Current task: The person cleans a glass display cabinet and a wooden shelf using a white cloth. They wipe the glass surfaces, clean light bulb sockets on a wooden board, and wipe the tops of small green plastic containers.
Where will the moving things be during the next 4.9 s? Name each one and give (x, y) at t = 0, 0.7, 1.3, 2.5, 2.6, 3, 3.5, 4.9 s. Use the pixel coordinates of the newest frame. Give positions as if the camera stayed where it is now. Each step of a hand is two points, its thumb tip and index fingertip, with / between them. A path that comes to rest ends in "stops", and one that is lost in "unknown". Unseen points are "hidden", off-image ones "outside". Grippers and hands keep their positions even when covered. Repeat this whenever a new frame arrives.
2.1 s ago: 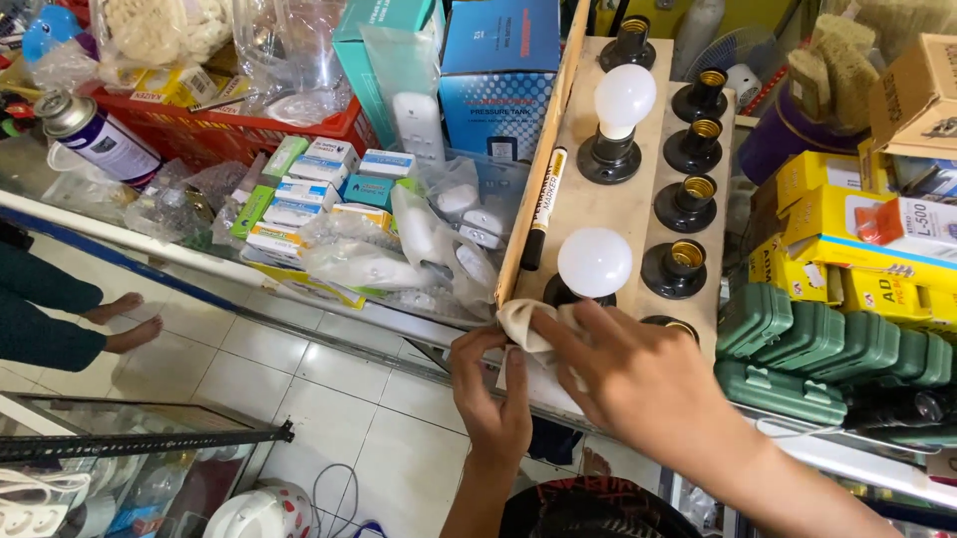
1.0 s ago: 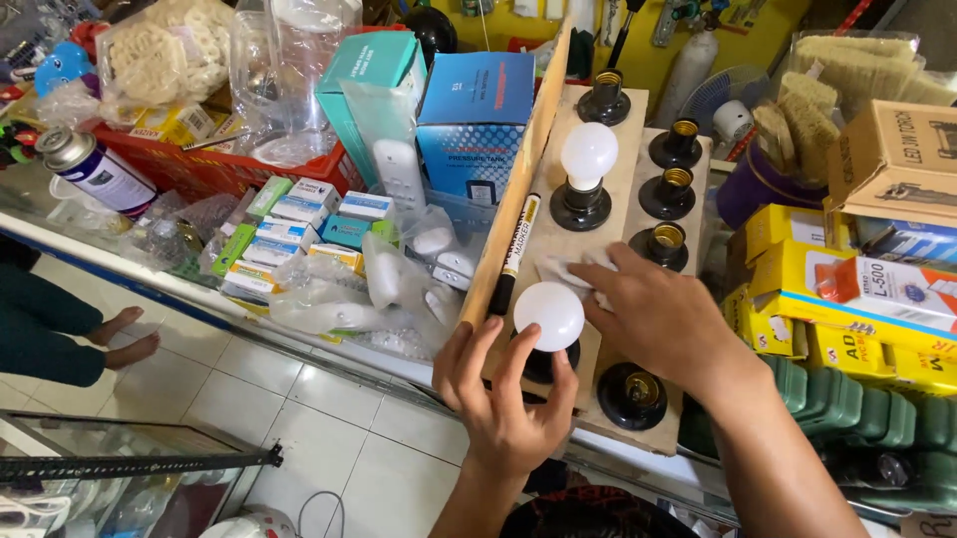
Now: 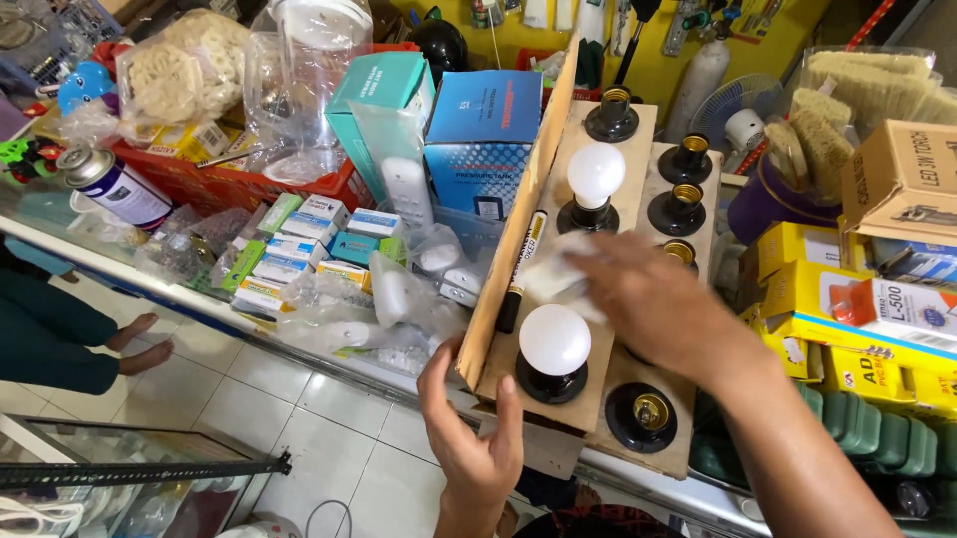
white cloth: (559, 272) (572, 141) (591, 149) (685, 338) (662, 315) (625, 323) (589, 270) (530, 245)
black-capped permanent marker: (522, 269) (522, 269) (522, 269) (522, 269) (522, 269) (533, 271) (550, 208) (484, 243)
left hand: (506, 380)/(444, 351) (475, 349)/(464, 336) (477, 350)/(461, 333) (473, 355)/(460, 344) (473, 356)/(459, 344) (471, 355)/(454, 345) (487, 348)/(443, 326) (500, 250)/(490, 239)
right hand: (613, 288)/(565, 262) (579, 171)/(594, 133) (601, 149)/(598, 146) (651, 287)/(654, 295) (598, 266)/(615, 255) (570, 270)/(543, 251) (553, 236)/(530, 210) (542, 278)/(521, 246)

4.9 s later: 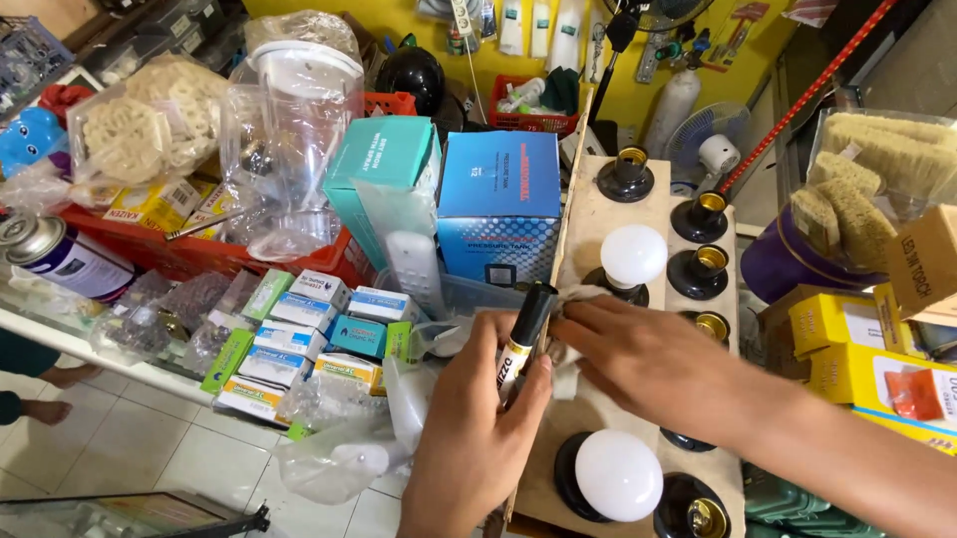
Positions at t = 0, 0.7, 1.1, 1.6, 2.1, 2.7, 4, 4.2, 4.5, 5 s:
white cloth: (568, 341) (589, 207) (585, 213) (592, 134) (595, 66) (619, 134) (679, 318) (698, 341) (684, 381) (660, 453)
black-capped permanent marker: (520, 347) (505, 348) (499, 349) (498, 350) (501, 348) (503, 343) (483, 338) (419, 412) (453, 484) (466, 467)
left hand: (545, 362)/(530, 345) (537, 366)/(531, 355) (532, 366)/(526, 367) (530, 363)/(526, 367) (532, 363)/(530, 365) (530, 359)/(534, 359) (526, 363)/(516, 353) (483, 420)/(466, 396) (512, 490)/(487, 469) (515, 453)/(486, 449)
right hand: (584, 379)/(558, 342) (610, 235)/(597, 232) (604, 254)/(586, 216) (592, 149)/(595, 140) (611, 126)/(610, 108) (659, 172)/(642, 155) (672, 357)/(700, 345) (703, 383)/(693, 375) (665, 404)/(680, 410) (662, 514)/(665, 504)

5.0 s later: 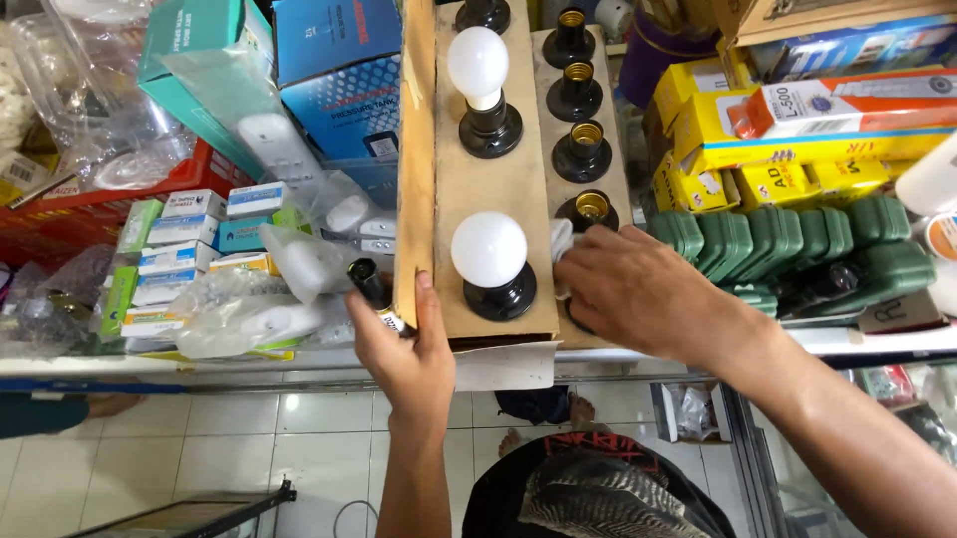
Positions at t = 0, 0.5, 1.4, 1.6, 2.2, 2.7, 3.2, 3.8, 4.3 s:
white cloth: (562, 244) (587, 310) (633, 369) (600, 348) hidden hidden (682, 330) (547, 499) (395, 392)
black-capped permanent marker: (377, 296) (393, 280) (347, 207) (334, 149) (341, 147) (358, 204) (386, 318) (247, 422) (327, 364)
wooden board with bulb sockets: (516, 172) (516, 172) (527, 184) (535, 166) (543, 165) (537, 179) (528, 187) (544, 233) (544, 233)
left hand: (418, 270)/(393, 277) (426, 271)/(397, 269) (394, 222)/(345, 195) (386, 173)/(338, 156) (384, 168)/(335, 120) (388, 224)/(354, 206) (419, 308)/(397, 321) (260, 397)/(258, 390) (304, 354)/(310, 341)
right hand: (574, 292)/(578, 286) (576, 376)/(570, 366) (605, 379)/(668, 341) (581, 367)/(590, 344) (484, 339)/(453, 325) (505, 415)/(488, 399) (689, 361)/(674, 333) (575, 487)/(558, 512) (382, 393)/(390, 368)

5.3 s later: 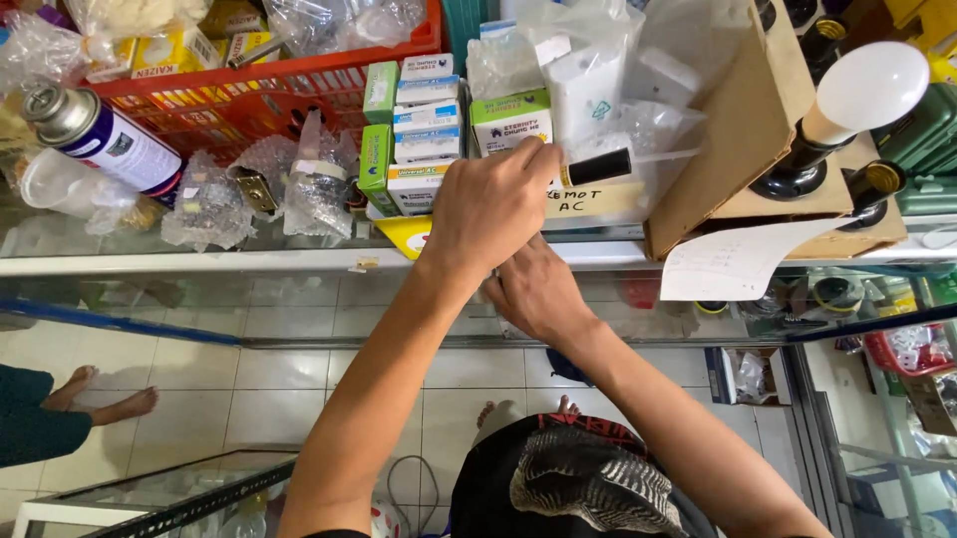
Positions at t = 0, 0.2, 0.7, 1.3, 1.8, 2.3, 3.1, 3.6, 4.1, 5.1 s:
white cloth: (496, 281) (542, 251) (540, 247) (539, 272) (537, 294) (478, 284) (417, 287) (440, 299) (337, 247) (311, 217)
black-capped permanent marker: (586, 170) (581, 169) (586, 161) (583, 200) (481, 301) (419, 260) (348, 213) (296, 269) (203, 301) (10, 264)
clear plastic bin of wrapped remotes: (583, 127) (575, 118) (576, 110) (569, 118) (567, 148) stops
small metal electric motor: hidden hidden (355, 188) (355, 188) (355, 188) (355, 188) (349, 206) (301, 258) (218, 274) (44, 247)
bubble-wrapped motor with tape band: (318, 182) (318, 182) (318, 182) (318, 182) (318, 182) (318, 182) (318, 182) (318, 182) (318, 182) (288, 207)
left hand: (528, 157)/(550, 167) (519, 157)/(545, 168) (525, 161)/(544, 168) (526, 197)/(541, 208) (451, 280)/(468, 261) (331, 227)/(333, 186) (361, 245)/(354, 168) (312, 299)/(316, 227) (247, 314)/(206, 245) (79, 245)/(11, 235)
right hand: (509, 272)/(507, 252) (558, 248)/(570, 242) (533, 259)/(560, 246) (508, 320)/(505, 297) (515, 318)/(534, 318) (464, 306)/(486, 251) (417, 311)/(425, 259) (424, 317)/(455, 275) (335, 275)/(354, 215) (299, 246)/(328, 180)

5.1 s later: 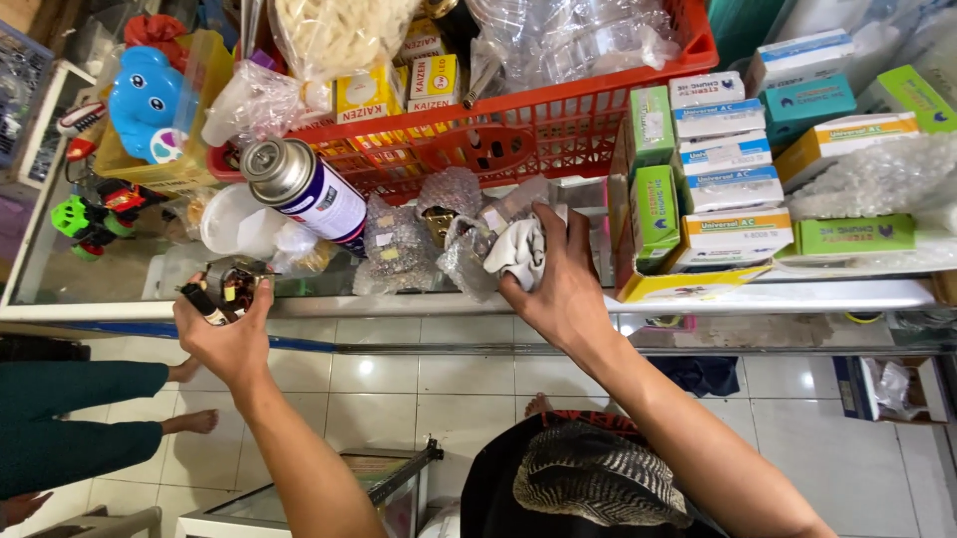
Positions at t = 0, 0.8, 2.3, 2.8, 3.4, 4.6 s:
white cloth: (517, 251) (511, 249) (515, 246) (517, 250) (515, 257) (505, 282)
black-capped permanent marker: (205, 305) (175, 278) (194, 308) (195, 315) (204, 323) (355, 282)
small metal electric motor: (235, 287) (203, 263) (193, 261) stops
bubble-wrapped motor with tape band: (486, 239) (482, 235) (483, 226) (486, 225) (487, 232) (481, 263)
left hand: (260, 282)/(204, 276) (222, 247)/(163, 256) (172, 286)/(177, 281) (171, 293)/(165, 284) (175, 307)/(155, 303) (404, 262)/(354, 255)
right hand: (506, 284)/(535, 208) (489, 280)/(530, 202) (490, 274)/(532, 201) (494, 277)/(535, 204) (490, 284)/(532, 212) (489, 312)/(520, 239)

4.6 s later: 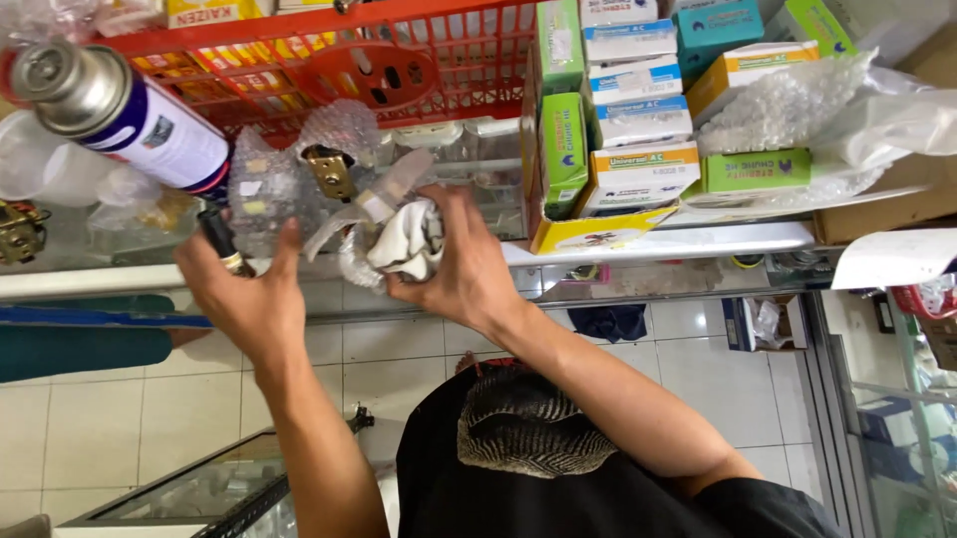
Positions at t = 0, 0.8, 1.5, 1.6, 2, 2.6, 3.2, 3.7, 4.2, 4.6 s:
white cloth: (408, 239) (405, 222) (428, 184) (435, 179) (449, 180) (441, 130) (440, 180) (447, 166) (445, 140) (455, 155)
black-capped permanent marker: (224, 244) (308, 234) (300, 243) (302, 237) (297, 233) (289, 223) (305, 226) (286, 239) (256, 240) (239, 238)
bubble-wrapped motor with tape band: (371, 217) (348, 212) (344, 220) (347, 218) (347, 217) (342, 212) (354, 211) (337, 216) (319, 213) (301, 207)
left hand: (289, 219)/(219, 211) (390, 238)/(312, 205) (366, 233)/(301, 211) (368, 234)/(302, 211) (364, 231)/(301, 209) (362, 227)/(292, 212) (374, 236)/(307, 206) (361, 237)/(293, 207) (340, 234)/(274, 208) (325, 237)/(261, 211)
right hand: (392, 274)/(423, 189) (433, 249)/(413, 189) (438, 217)/(443, 166) (463, 213)/(455, 162) (466, 213)/(464, 183) (430, 182)/(444, 151) (429, 225)/(442, 188) (457, 207)/(471, 159) (449, 174)/(459, 139) (451, 208)/(464, 154)

